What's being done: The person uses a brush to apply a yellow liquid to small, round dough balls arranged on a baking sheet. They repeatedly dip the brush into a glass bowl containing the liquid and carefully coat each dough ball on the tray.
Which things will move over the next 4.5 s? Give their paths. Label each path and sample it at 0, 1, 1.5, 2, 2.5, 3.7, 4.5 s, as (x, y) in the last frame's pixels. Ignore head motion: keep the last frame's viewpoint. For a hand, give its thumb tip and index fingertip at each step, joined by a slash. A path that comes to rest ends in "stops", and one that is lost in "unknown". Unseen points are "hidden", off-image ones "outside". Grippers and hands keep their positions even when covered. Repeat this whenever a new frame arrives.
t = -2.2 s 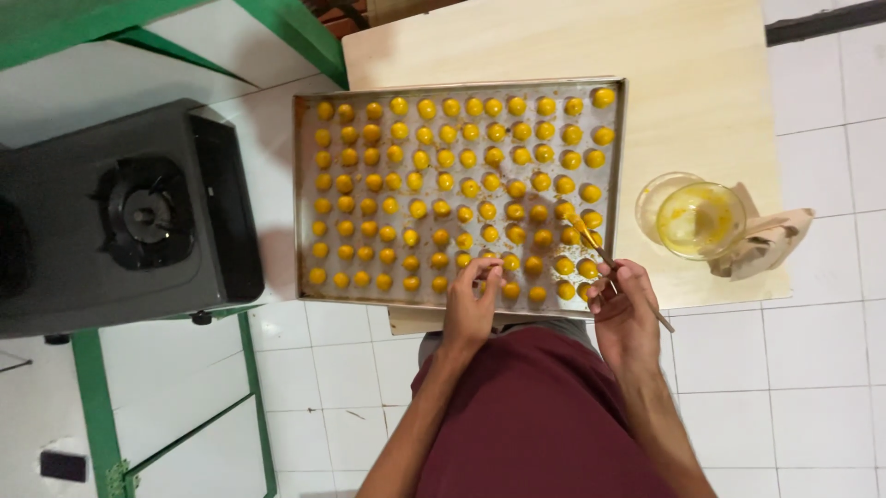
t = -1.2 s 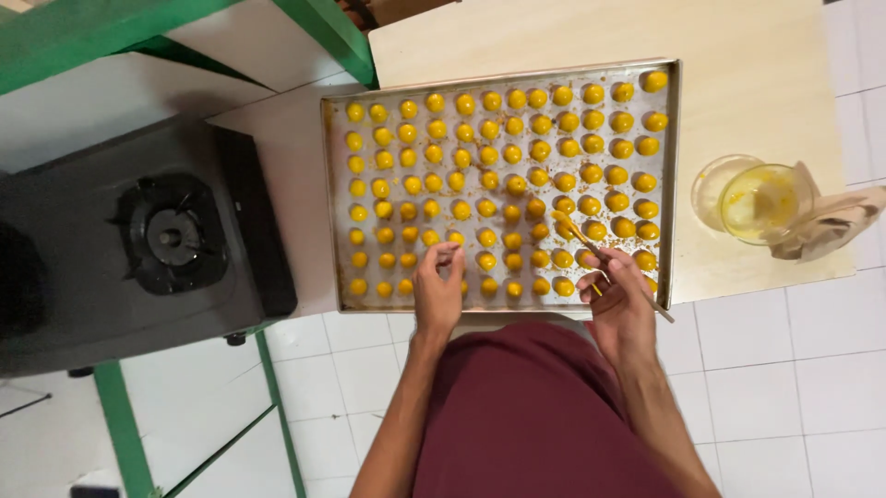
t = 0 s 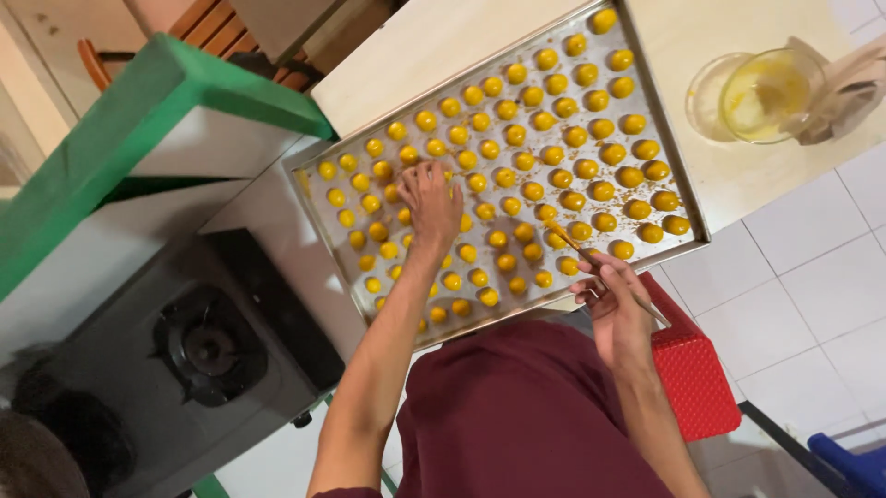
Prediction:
wooden-handled brush: (606, 274) (524, 189) (517, 180) (525, 185) (599, 245) (602, 141) (646, 135)
left hand: (456, 191)/(446, 175) (461, 169)/(461, 154) (462, 170)/(465, 156) (462, 168)/(464, 154) (460, 251)/(459, 243) (551, 236)/(552, 221) (552, 213)/(550, 207)
right hand: (606, 271)/(595, 257) (516, 178)/(511, 175) (511, 172)/(506, 169) (519, 178)/(513, 173) (585, 234)/(579, 226) (598, 135)/(586, 134) (642, 127)/(627, 120)

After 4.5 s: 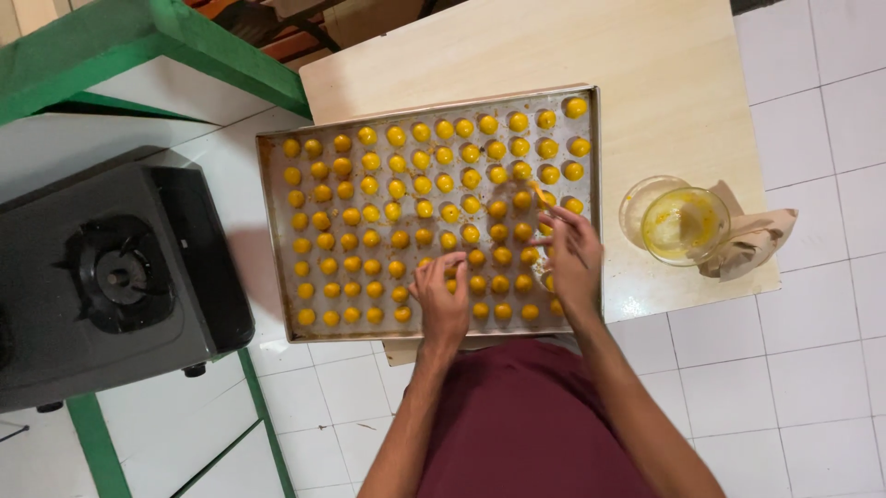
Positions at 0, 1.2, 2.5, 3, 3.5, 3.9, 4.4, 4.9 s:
wooden-handled brush: (562, 227) (677, 279) stops
left hand: (465, 266)/(465, 259) (442, 328)/(445, 326) unknown
right hand: (559, 220)/(551, 209) (604, 368)/(612, 365) unknown

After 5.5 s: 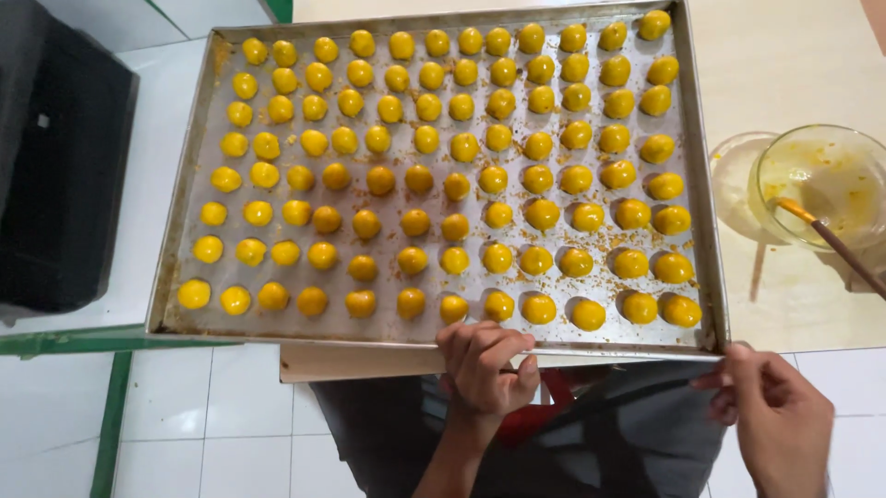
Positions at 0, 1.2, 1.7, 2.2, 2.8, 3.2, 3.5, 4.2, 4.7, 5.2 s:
wooden-handled brush: (844, 253) (844, 253) (844, 253) (844, 253) outside (878, 305) (754, 309) (620, 328) (580, 344) (775, 393)
left hand: (530, 358)/(524, 341) (518, 360)/(512, 346) (524, 340)/(514, 327) (591, 315)/(584, 313) (633, 304)/(633, 295) (618, 297)/(618, 288) (517, 285)/(520, 274) (408, 293)/(406, 286) (409, 301)/(410, 293) (575, 302)/(578, 292)
right hand: (739, 346)/(717, 374) (669, 366)/(731, 374) (691, 370)/(703, 362) (834, 312)/outside outside outside (777, 317)/(748, 270) (594, 315)/(577, 270) (546, 331)/(533, 282) (781, 363)/(767, 312)

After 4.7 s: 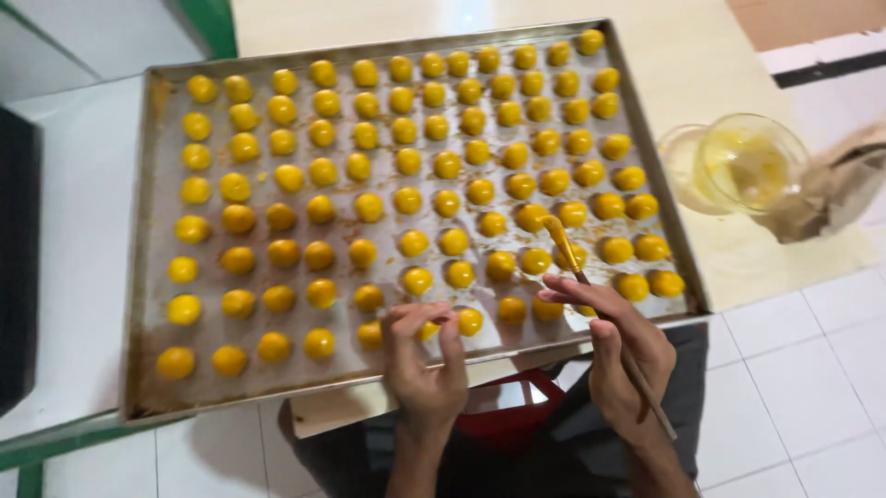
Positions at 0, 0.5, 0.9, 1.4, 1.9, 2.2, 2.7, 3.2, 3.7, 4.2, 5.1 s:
wooden-handled brush: (611, 328) (800, 334) (835, 301) (797, 266) (796, 281) (749, 298) (756, 290) (814, 285) (817, 288) (840, 299) (818, 301)
left hand: (443, 320)/(441, 312) (602, 291)/(604, 281) (668, 276)/(666, 272) (618, 282)/(616, 276) (581, 272)/(585, 261) (500, 290)/(502, 279) (531, 269)/(531, 259) (553, 268)/(558, 255) (614, 256)/(623, 242) (669, 261)/(673, 245) (649, 265)/(660, 250)
right hand: (601, 320)/(565, 279) (777, 309)/(751, 270) (784, 281)/(769, 250) (737, 248)/(739, 238) (728, 245)/(736, 240) (690, 260)/(692, 262) (704, 250)/(702, 248) (756, 239)/(734, 252) (745, 252)/(738, 257) (765, 262)/(760, 269) (731, 272)/(728, 278)

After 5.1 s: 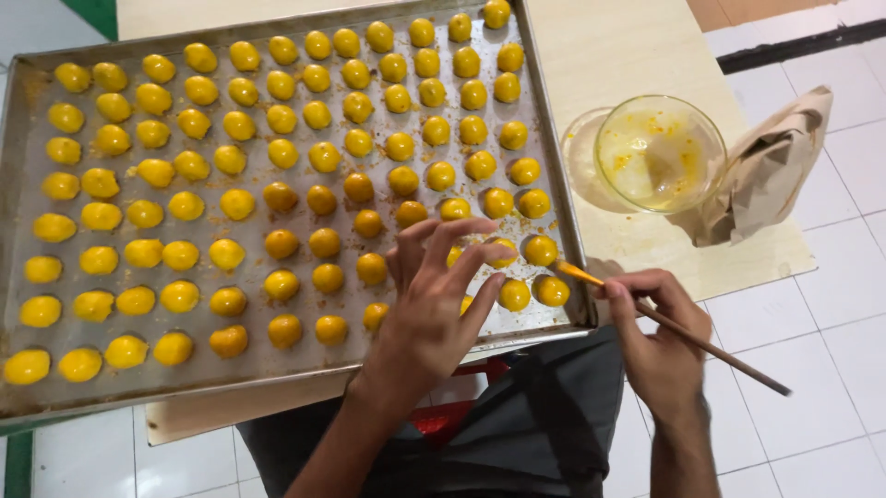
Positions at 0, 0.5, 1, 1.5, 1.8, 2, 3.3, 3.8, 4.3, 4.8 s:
wooden-handled brush: (670, 326) (626, 341) (604, 352) (622, 334) (665, 231) (659, 236) outside stops
metal baking tray of dough balls: (277, 191) (277, 191) (277, 191) (277, 191) (277, 191) (277, 191) (321, 191) (308, 210) (360, 161) (466, 121)
left hand: (499, 277)/(510, 261) (446, 324)/(446, 308) (438, 342)/(438, 319) (414, 275)/(405, 247) (469, 330)/(472, 313) (455, 336)/(457, 323) (393, 332)/(376, 316) (384, 317)/(374, 304) (286, 302)/(274, 291) (297, 148)/(293, 134)
right hand: (614, 282)/(612, 289) (629, 277)/(617, 273) (624, 267)/(610, 265) (629, 256)/(623, 249) (657, 182)/(653, 184) (650, 198)/(668, 185) (589, 250)/(601, 264) outside (579, 60)/(585, 69) (700, 213)/(709, 233)

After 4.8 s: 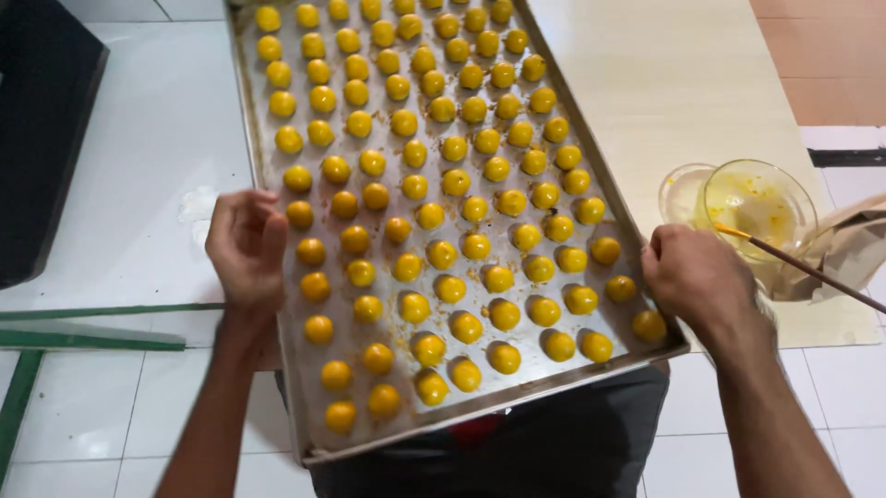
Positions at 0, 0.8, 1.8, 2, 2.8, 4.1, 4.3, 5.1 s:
wooden-handled brush: (806, 270) (806, 270) (806, 270) (806, 270) (806, 270) (635, 292) (662, 279) (624, 302)
left hand: (275, 219)/(269, 203) (256, 396)/(248, 380) (307, 398)/(296, 385) (413, 359)/(407, 352) (549, 306)/(553, 294) (526, 333)/(523, 312) (526, 339)/(524, 320) (525, 342)/(523, 324)
right hand: (646, 248)/(657, 264) (641, 253)/(650, 273) (639, 248)/(650, 255) (641, 259)/(631, 245) (787, 226)/(814, 213) (666, 273)/(625, 271) (696, 260)/(656, 256) (659, 279)/(623, 281)

